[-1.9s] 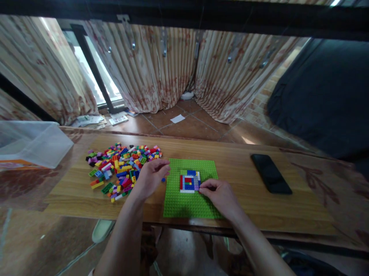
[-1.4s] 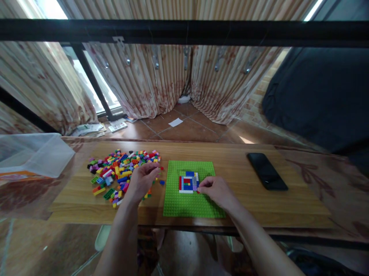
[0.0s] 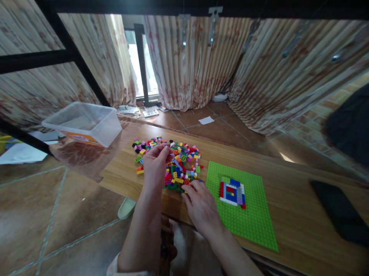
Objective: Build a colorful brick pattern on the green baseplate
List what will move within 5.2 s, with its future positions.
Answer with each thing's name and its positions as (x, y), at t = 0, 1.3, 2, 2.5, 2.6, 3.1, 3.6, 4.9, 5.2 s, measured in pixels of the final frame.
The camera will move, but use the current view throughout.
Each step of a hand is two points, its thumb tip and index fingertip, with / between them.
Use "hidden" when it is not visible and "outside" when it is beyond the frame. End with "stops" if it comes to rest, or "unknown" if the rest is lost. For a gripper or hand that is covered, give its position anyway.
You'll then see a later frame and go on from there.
small yellow brick: (186, 182) (238, 185) (256, 198) (241, 203) (242, 204) (240, 204) stops
left hand: (172, 147)/(171, 146) (240, 185)/(232, 184) (222, 176)/(222, 173) (219, 176)/(220, 175) stops
right hand: (184, 194)/(180, 191) (238, 189)/(235, 186) (253, 200)/(250, 199) (244, 205)/(240, 206) (245, 206)/(241, 206) (243, 204)/(239, 203) (244, 205)/(240, 207) (242, 207)/(238, 208) (243, 203)/(240, 206)

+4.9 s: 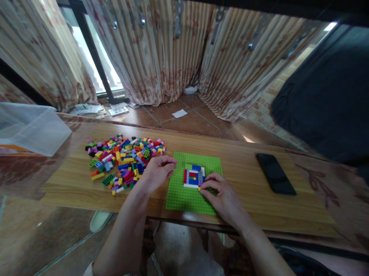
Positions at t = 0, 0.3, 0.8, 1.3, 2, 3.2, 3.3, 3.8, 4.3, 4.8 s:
small lime green brick: hidden hidden hidden hidden hidden (161, 162) (162, 161) (206, 176) (207, 169) (204, 168)
left hand: (178, 166)/(179, 164) (178, 166)/(179, 164) (178, 166)/(180, 165) (188, 168)/(188, 168) (169, 161)/(172, 160) (160, 165)/(163, 162) (160, 164)/(163, 161) (194, 175)/(197, 171) (191, 169)/(196, 166) (193, 174)/(201, 166)
right hand: (202, 190)/(199, 191) (202, 186)/(201, 189) (202, 185)/(202, 187) (205, 180)/(204, 184) (203, 172)/(200, 175) (207, 174)/(204, 177) (209, 173)/(206, 176) (204, 180)/(201, 168) (207, 174)/(205, 166) (204, 173)/(201, 165)

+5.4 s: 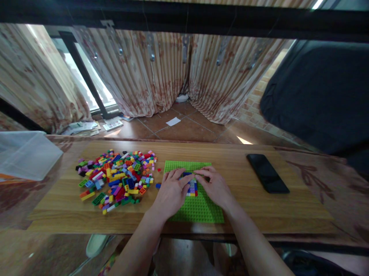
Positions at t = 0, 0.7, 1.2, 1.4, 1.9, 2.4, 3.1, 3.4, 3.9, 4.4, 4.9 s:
small blue brick: (158, 186) (158, 186) (158, 186) (158, 186) (158, 186) (158, 186) (158, 186) (158, 186) (157, 191) (185, 182) (214, 172)
left hand: (188, 185)/(195, 177) (185, 183)/(193, 174) (169, 179)/(175, 172) (172, 180)/(178, 173) (171, 180)/(178, 173) (174, 181)/(181, 174) (138, 163)/(140, 158) (120, 162)/(120, 157) (120, 163)/(120, 158) (146, 164)/(147, 160) (174, 174)/(177, 172)
right hand: (197, 176)/(193, 174) (197, 176)/(195, 172) (201, 179)/(197, 175) (199, 180)/(195, 176) (200, 178)/(196, 177) (203, 176)/(201, 174) (184, 192)/(185, 176) (175, 190)/(175, 181) (156, 192)/(155, 191) (176, 182)/(173, 177) (214, 171)/(213, 168)

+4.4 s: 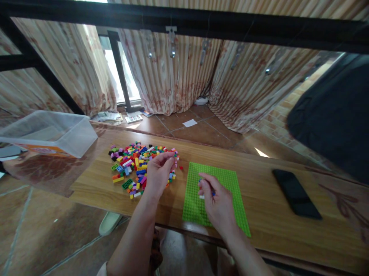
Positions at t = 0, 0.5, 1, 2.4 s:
small blue brick: (208, 183) (240, 179) (225, 186) (221, 188)
left hand: (178, 158)/(176, 155) (199, 173)/(201, 172) (206, 178)/(211, 179) (214, 189)/(216, 191)
right hand: (203, 182)/(198, 176) (241, 179)/(238, 175) (227, 187)/(223, 183) (222, 184)/(220, 187)

